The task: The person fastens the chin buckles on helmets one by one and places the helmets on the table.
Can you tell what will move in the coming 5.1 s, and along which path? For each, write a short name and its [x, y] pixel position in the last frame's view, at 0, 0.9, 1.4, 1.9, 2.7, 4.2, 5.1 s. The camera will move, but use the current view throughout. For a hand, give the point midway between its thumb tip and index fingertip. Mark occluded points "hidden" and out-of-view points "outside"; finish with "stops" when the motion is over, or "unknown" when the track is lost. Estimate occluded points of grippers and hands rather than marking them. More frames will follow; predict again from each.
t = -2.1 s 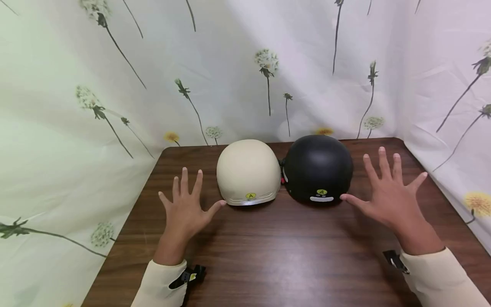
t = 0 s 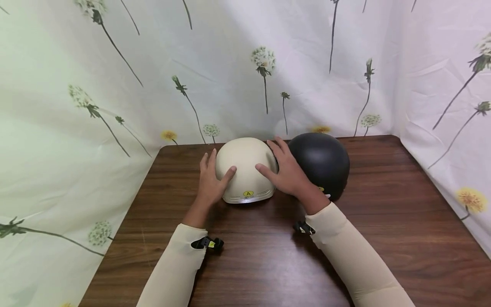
right hand: [253, 153] [251, 160] [251, 163] [249, 163] [244, 162] [241, 165] [247, 159]

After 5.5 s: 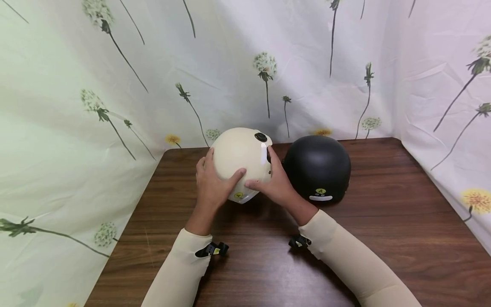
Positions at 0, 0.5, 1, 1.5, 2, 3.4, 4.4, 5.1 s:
left hand: [218, 158] [219, 157] [222, 158] [223, 160] [221, 159] [200, 164] [195, 165] [201, 168]
right hand: [247, 160] [246, 163] [239, 168] [239, 173] [239, 175] [251, 173] [254, 171] [257, 169]

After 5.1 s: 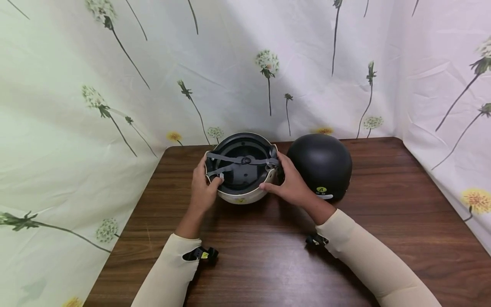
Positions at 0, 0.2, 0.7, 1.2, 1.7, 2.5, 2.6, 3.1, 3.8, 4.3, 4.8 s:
left hand: [203, 166] [206, 167] [207, 164] [208, 157] [227, 156] [251, 154] [252, 153] [260, 156] [262, 150] [257, 148] [249, 141]
right hand: [258, 167] [260, 167] [264, 166] [269, 165] [269, 164] [267, 164] [267, 164] [267, 164] [266, 154] stops

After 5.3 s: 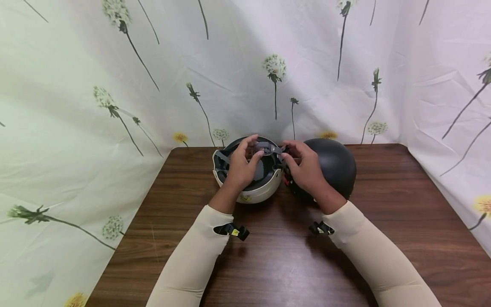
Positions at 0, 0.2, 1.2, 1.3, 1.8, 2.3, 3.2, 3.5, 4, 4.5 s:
left hand: [250, 143] [251, 143] [262, 153] [263, 153] [262, 154] [262, 156] stops
right hand: [272, 148] [272, 146] [268, 151] [267, 152] [266, 154] [265, 155] [265, 154] [266, 154] [271, 156] [273, 160]

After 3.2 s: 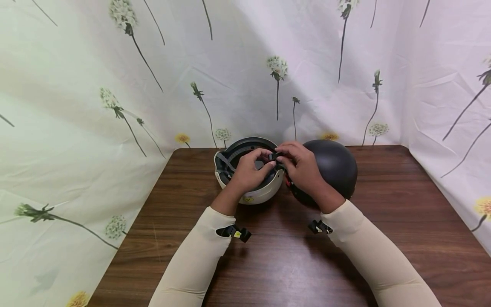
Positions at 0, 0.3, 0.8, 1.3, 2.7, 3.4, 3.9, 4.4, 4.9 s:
right hand: [267, 154] [268, 154] [273, 156] [275, 160] [277, 165] [276, 163] [278, 159] stops

